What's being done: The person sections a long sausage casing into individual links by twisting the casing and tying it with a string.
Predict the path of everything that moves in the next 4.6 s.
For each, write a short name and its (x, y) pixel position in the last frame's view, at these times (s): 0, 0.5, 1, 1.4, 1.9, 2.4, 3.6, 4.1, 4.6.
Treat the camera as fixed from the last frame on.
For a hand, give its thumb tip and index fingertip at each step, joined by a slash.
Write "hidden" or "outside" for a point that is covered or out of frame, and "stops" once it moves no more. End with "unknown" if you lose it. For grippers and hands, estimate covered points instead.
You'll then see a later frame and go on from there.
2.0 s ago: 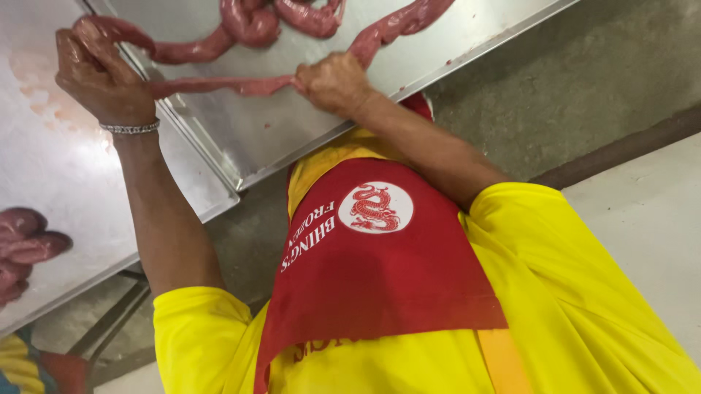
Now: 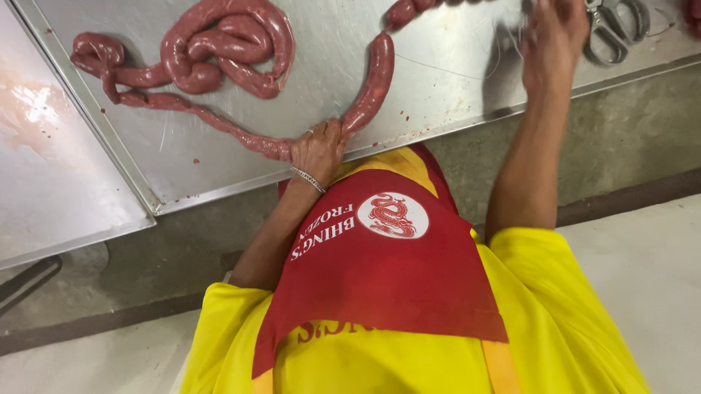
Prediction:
long pink sausage casing: (235, 131) (231, 141) (229, 137) (225, 136) (218, 138) (225, 129) (209, 134) (216, 129) (221, 135)
chain of tied sausage links: (422, 4) (423, 17) (452, 23) (378, 36) (419, 21) (393, 28) (388, 4) (306, 48) (372, 36)
thin white string: (455, 73) (467, 106) (505, 123) (548, 142) (450, 176) hidden hidden (348, 47) hidden
left hand: (345, 138)/(334, 124) (386, 76)/(374, 55) (362, 67)/(367, 73) (354, 56)/(361, 85) (341, 55)/(362, 78) (349, 79)/(354, 87) (330, 110)/(332, 83) (337, 98)/(337, 105) (344, 107)/(342, 109)
right hand: (554, 24)/(560, 18) (532, 139)/(550, 122) (374, 65)/(347, 35) (647, 167)/(639, 180) (476, 195)/(480, 204) (409, 44)/(412, 29) (576, 113)/(572, 124) (390, 94)/(356, 44) (410, 65)/(409, 15)

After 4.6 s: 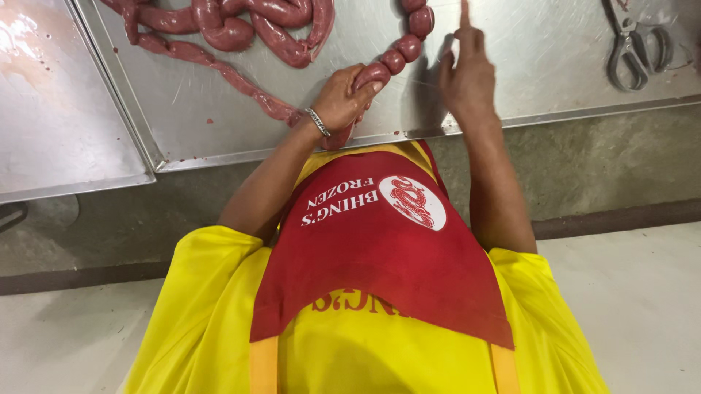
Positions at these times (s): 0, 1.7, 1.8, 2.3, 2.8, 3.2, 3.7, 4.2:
long pink sausage casing: (246, 88) (235, 76) (240, 74) (249, 78) (275, 80) (270, 78) (263, 80) (265, 81)
chain of tied sausage links: (419, 20) (415, 6) outside (483, 37) (475, 37) stops
thin white string: hidden hidden hidden hidden (529, 151) (505, 157) (478, 164) (453, 171)
left hand: (381, 85)/(377, 87) (349, 55)/(355, 72) (355, 50)/(361, 67) (410, 43)/(409, 63) (413, 63)/(402, 62) (401, 65)/(403, 76) (397, 59)/(398, 77) (397, 62)/(399, 81)

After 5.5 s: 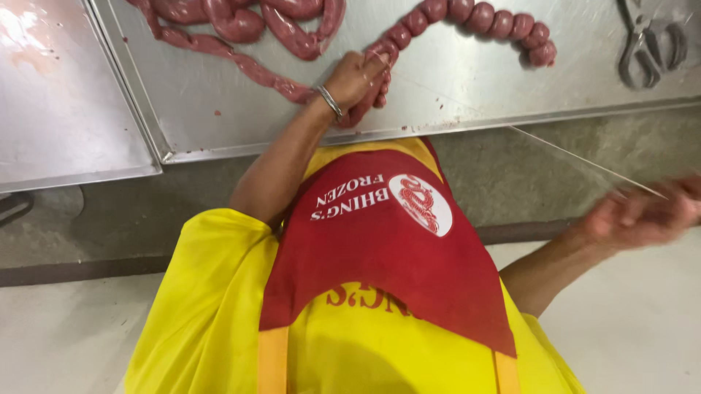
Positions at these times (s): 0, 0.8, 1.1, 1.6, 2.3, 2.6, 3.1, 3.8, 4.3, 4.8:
long pink sausage casing: (257, 72) (253, 60) (256, 56) (250, 60) (261, 65) (272, 68) (257, 63) (272, 63) (267, 53) (261, 53)
chain of tied sausage links: (466, 13) (471, 2) (467, 2) outside (452, 2) outside (462, 4) outside outside outside
thin white string: (559, 150) hidden hidden hidden hidden hidden hidden hidden (420, 80) (490, 144)
left hand: (386, 56)/(385, 79) (377, 66)/(378, 54) (374, 54)/(367, 69) (367, 47)/(371, 65) (365, 70)/(361, 70) (362, 58)/(364, 74) (353, 64)/(359, 74) (362, 72)/(369, 86) (362, 62)/(365, 72) (347, 48)/(348, 55)
right hand: (650, 178)/(640, 176) (553, 95)/(582, 60) (379, 105)/(376, 62) (505, 199)/(495, 197) (496, 45)/(532, 6) (395, 129)/(379, 90) (500, 216)/(498, 214) (519, 70)/(560, 27) (478, 129)/(469, 118) (534, 197)/(524, 207)

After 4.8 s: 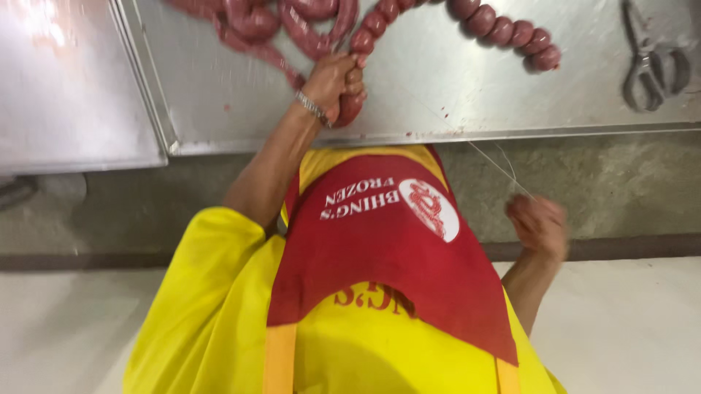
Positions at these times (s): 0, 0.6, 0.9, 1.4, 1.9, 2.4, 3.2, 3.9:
long pink sausage casing: (274, 57) (290, 66) (289, 58) (272, 62) (275, 54) (280, 54) (283, 59) (286, 53)
chain of tied sausage links: (463, 8) outside outside outside (482, 10) (475, 6) (466, 11) (467, 11)
thin white string: (490, 160) (496, 160) (500, 160) (507, 161) (487, 176) hidden hidden hidden
black-handled scissors: (648, 60) (648, 60) (648, 60) (648, 60) (648, 60) (648, 60) (458, 126) (425, 110)
left hand: (358, 58)/(358, 64) (381, 89)/(379, 105) (374, 77)/(383, 90) (374, 64)/(379, 77) (374, 64)/(380, 69) (374, 73)/(382, 67) (361, 79)/(373, 83) (365, 87)/(369, 98)
right hand: (531, 214)/(521, 223) (467, 56)/(493, 6) (415, 98)/(419, 26) (523, 166)/(522, 144) (494, 206)/(495, 216) (652, 118)/(673, 96) (463, 154)/(454, 136) (424, 131)/(434, 129)

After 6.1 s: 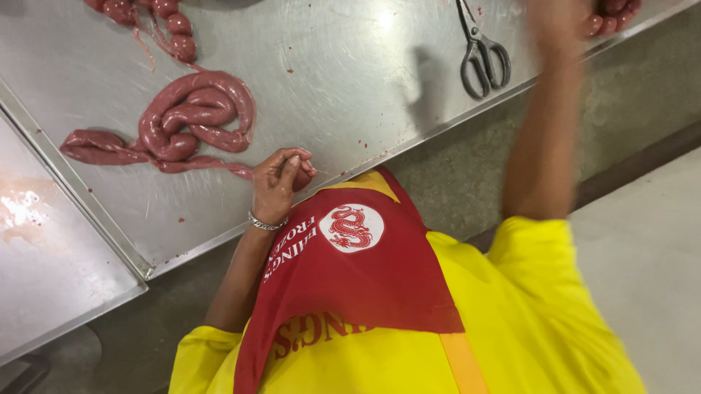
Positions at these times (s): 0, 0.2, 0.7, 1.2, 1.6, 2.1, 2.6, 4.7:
long pink sausage casing: (195, 126) (184, 129) (196, 135) (199, 144) (207, 153) (201, 156) (208, 153) (280, 158)
thin white string: hidden hidden (438, 155) (335, 148) (307, 154) (346, 130) (297, 148) hidden
left hand: (295, 156)/(305, 156) (294, 149)/(305, 151) (288, 131)/(297, 134) (304, 138)/(312, 142) (306, 142)/(305, 127) (284, 145)/(295, 145) (309, 148)/(303, 131) (279, 173)/(265, 151)
right hand: (446, 57)/(448, 26) (332, 175)/(323, 146) (458, 153)/(449, 158) (348, 168)/(357, 173) (315, 164)/(308, 154) (382, 129)/(383, 138) (303, 174)/(300, 162) unknown

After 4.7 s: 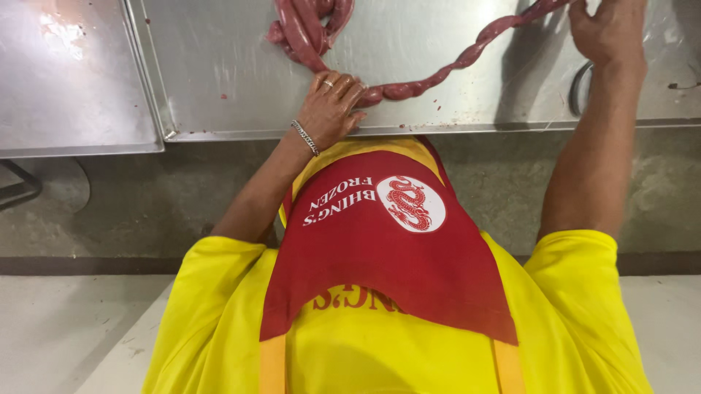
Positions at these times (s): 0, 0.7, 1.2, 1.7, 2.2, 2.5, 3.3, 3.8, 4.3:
long pink sausage casing: (367, 95) (384, 97) (377, 111) (363, 105) (403, 91) (347, 114) (358, 99) (365, 100) (358, 99)
left hand: (357, 110)/(358, 81) (338, 118)/(328, 97) (347, 127)/(347, 115) (352, 118)/(338, 105) (350, 120)/(338, 114) (352, 119)/(341, 114) (336, 107)/(330, 101) (332, 110)/(321, 103) (309, 110)/(298, 102)

